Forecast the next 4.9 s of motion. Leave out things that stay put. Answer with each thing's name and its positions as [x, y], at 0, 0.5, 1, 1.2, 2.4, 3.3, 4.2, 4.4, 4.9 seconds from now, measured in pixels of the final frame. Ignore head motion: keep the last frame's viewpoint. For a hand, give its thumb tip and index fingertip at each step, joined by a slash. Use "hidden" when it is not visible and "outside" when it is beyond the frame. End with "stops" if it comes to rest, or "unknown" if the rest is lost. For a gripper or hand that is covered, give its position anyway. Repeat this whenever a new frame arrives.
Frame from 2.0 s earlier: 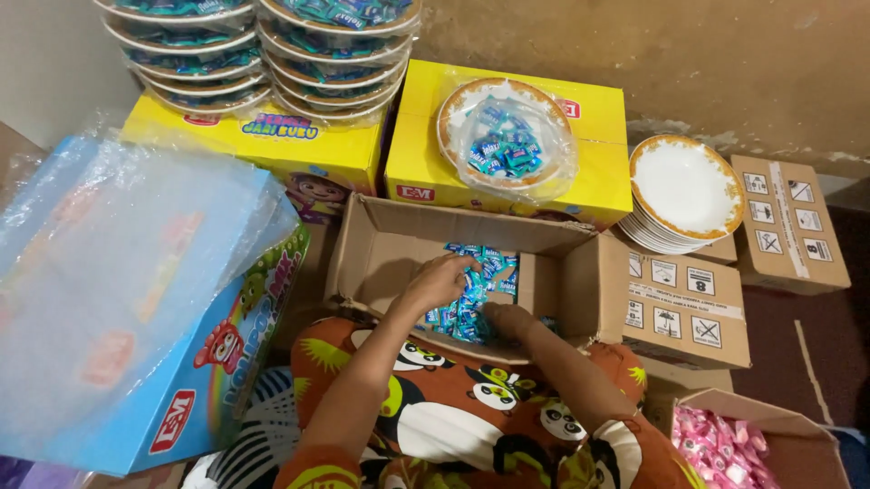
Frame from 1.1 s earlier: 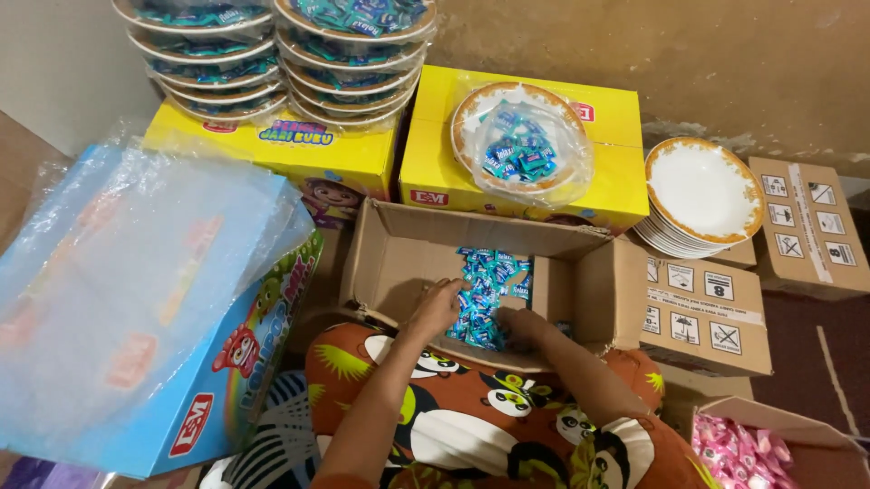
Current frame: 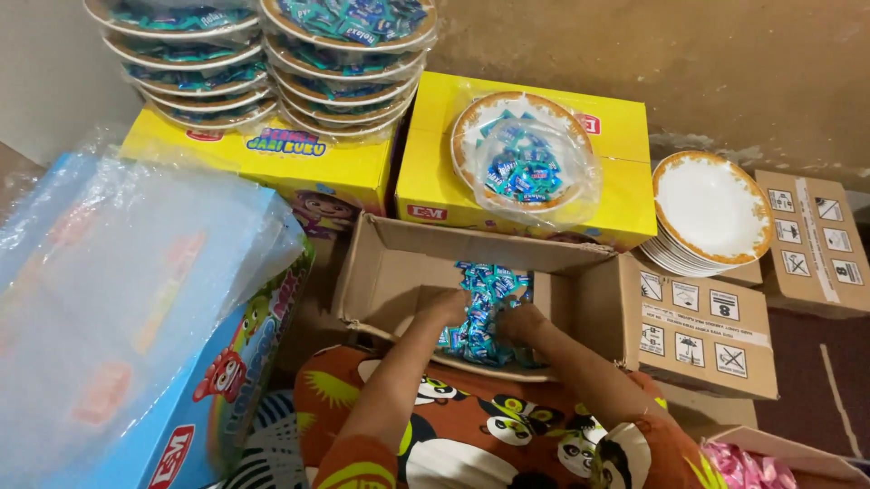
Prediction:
left hand: [459, 312]/[468, 304] [445, 315]/[448, 312] [443, 314]/[444, 312] [444, 318]/[443, 317] [442, 319]/[441, 316] [442, 300]/[448, 293] [433, 337]/[443, 322] [435, 361]/[434, 342] [437, 334]/[434, 338]
right hand: [507, 329]/[510, 329] [535, 282]/[548, 288] [507, 321]/[514, 286] [508, 288]/[532, 265] [474, 338]/[497, 312] [508, 314]/[502, 309] [485, 353]/[481, 329] [484, 369]/[480, 353] [484, 339]/[480, 331]

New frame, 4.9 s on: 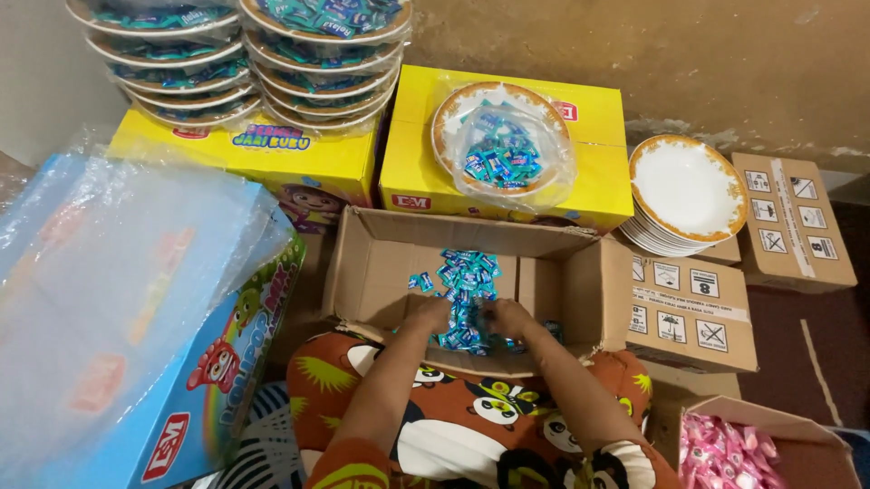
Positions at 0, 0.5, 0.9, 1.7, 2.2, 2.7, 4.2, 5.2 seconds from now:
handful of blue wrapped candies: [466, 323] [511, 171] hidden hidden hidden hidden hidden hidden
left hand: [440, 322]/[437, 325] [485, 186]/[504, 161] [453, 248]/[458, 238] [441, 291]/[443, 277] [437, 299]/[441, 289] [433, 300]/[439, 281] [443, 339]/[441, 326] [451, 243]/[476, 230]
right hand: [486, 326]/[482, 318] [537, 190]/[533, 162] [522, 256]/[510, 251] [485, 310]/[474, 288] [484, 303]/[477, 291] [489, 290]/[487, 284] [486, 352]/[479, 319] [533, 265]/[519, 257]

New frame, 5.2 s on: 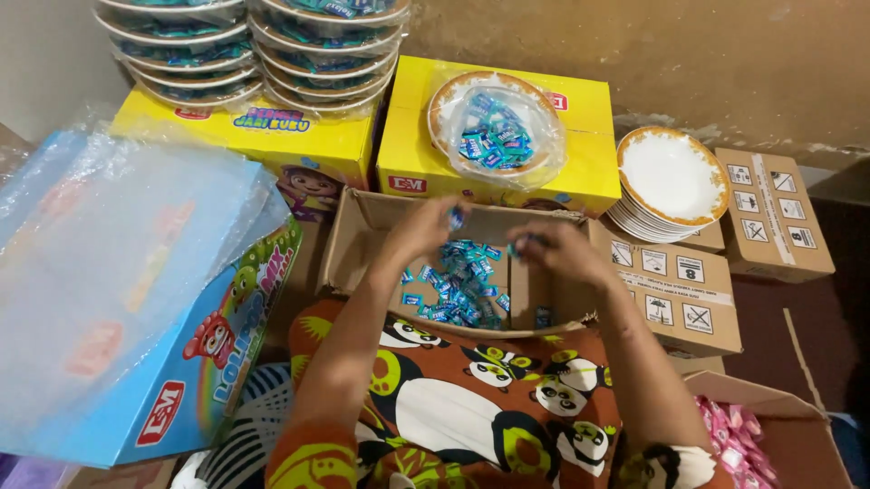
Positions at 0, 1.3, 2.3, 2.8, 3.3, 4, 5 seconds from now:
left hand: [444, 227]/[467, 214] [428, 331]/[427, 324] [428, 276]/[431, 272] [469, 141]/[481, 118] [435, 317]/[438, 306] [429, 321]/[431, 323] [422, 211]/[435, 200]
right hand: [522, 247]/[509, 240] [481, 340]/[478, 330] [510, 316]/[509, 316] [542, 136]/[526, 122] [476, 311]/[477, 302] [483, 335]/[481, 325] [546, 232]/[535, 231]

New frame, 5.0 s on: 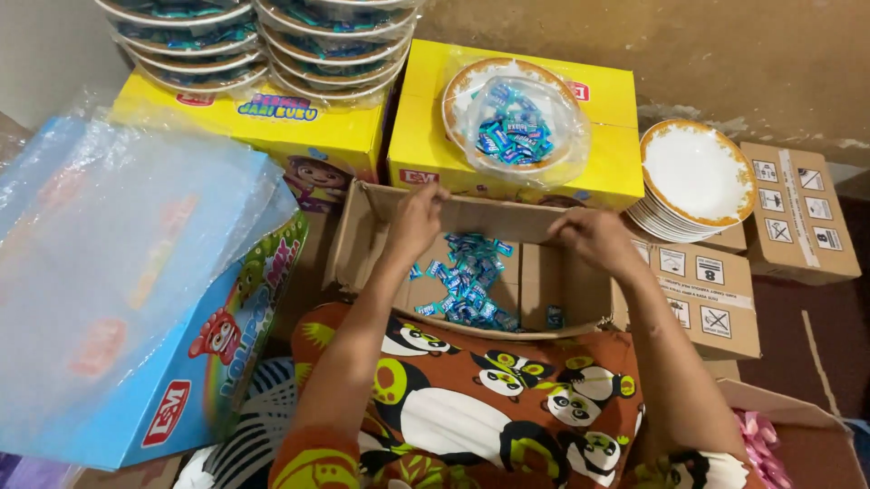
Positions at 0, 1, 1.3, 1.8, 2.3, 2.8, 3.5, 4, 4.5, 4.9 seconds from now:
handful of blue wrapped candies: hidden hidden hidden [508, 290] [570, 204] hidden hidden hidden hidden hidden
left hand: [433, 210]/[447, 199] [426, 303]/[436, 283] [428, 328]/[435, 322] [445, 329]/[445, 328] [503, 218]/[516, 206] [468, 252]/[475, 239] [452, 291]/[459, 286] [448, 317]/[449, 293] [441, 328]/[440, 319] [458, 276]/[466, 266]
right hand: [563, 236]/[551, 234] [502, 326]/[512, 323] [485, 313]/[485, 308] [504, 296]/[496, 289] [571, 215]/[564, 190] [553, 212]/[544, 207] [538, 153]/[518, 152] [500, 332]/[488, 312] [490, 326]/[489, 317] [514, 276]/[500, 274]

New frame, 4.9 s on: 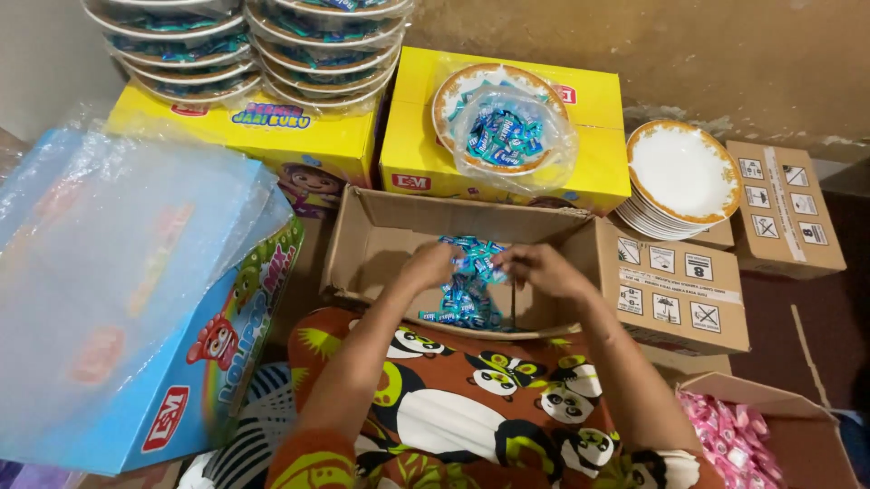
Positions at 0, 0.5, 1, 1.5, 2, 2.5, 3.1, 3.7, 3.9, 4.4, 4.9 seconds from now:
handful of blue wrapped candies: hidden hidden hidden hidden [466, 318] [487, 276] hidden hidden hidden hidden hidden
left hand: [454, 268]/[462, 259] [460, 180]/[460, 176] [410, 302]/[410, 297] [431, 322]/[428, 319] [453, 331]/[451, 323] [462, 267]/[472, 265] [442, 215]/[451, 214] [422, 277]/[425, 257] [421, 267]/[420, 253] [441, 273]/[442, 259] [426, 266]/[418, 235]
right hand: [508, 267]/[495, 265] [547, 202]/[535, 196] [488, 305]/[497, 296] [492, 330]/[499, 325] [479, 326]/[484, 324] [510, 270]/[508, 288] [535, 225]/[524, 227] [490, 299]/[484, 281] [492, 293]/[486, 284] stops

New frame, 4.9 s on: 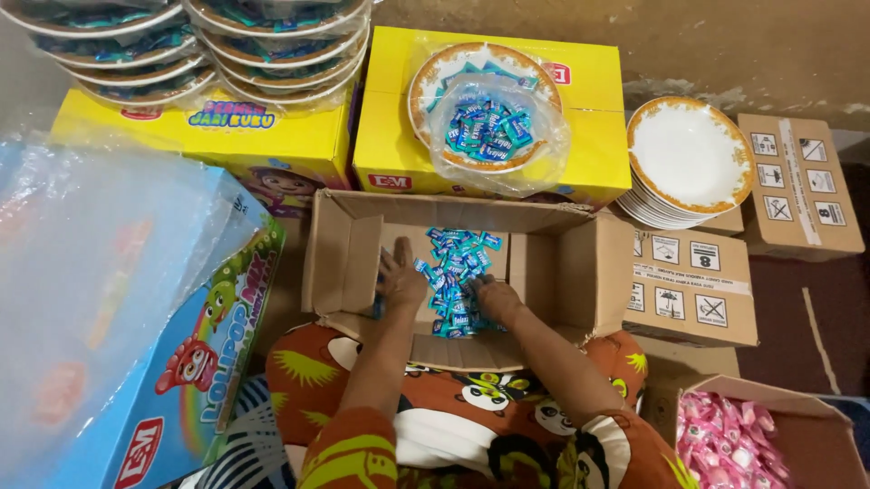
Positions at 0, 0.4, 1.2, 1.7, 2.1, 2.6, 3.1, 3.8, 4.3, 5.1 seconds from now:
left hand: [414, 274]/[404, 241] [395, 267]/[375, 248] [407, 289]/[384, 273] [386, 248]/[380, 236] [417, 277]/[411, 270] [433, 296]/[431, 296] [425, 254]/[441, 238] [416, 262]/[428, 254] [422, 297]/[434, 275] [423, 274]/[427, 265]
right hand: [480, 293]/[473, 285] [482, 299]/[475, 286] [479, 302]/[472, 285] [479, 301]/[473, 282] [475, 299]/[474, 283] [475, 297]/[476, 295] [522, 260]/[516, 248] [502, 272]/[493, 265] [483, 311]/[483, 284] [465, 297]/[451, 274]

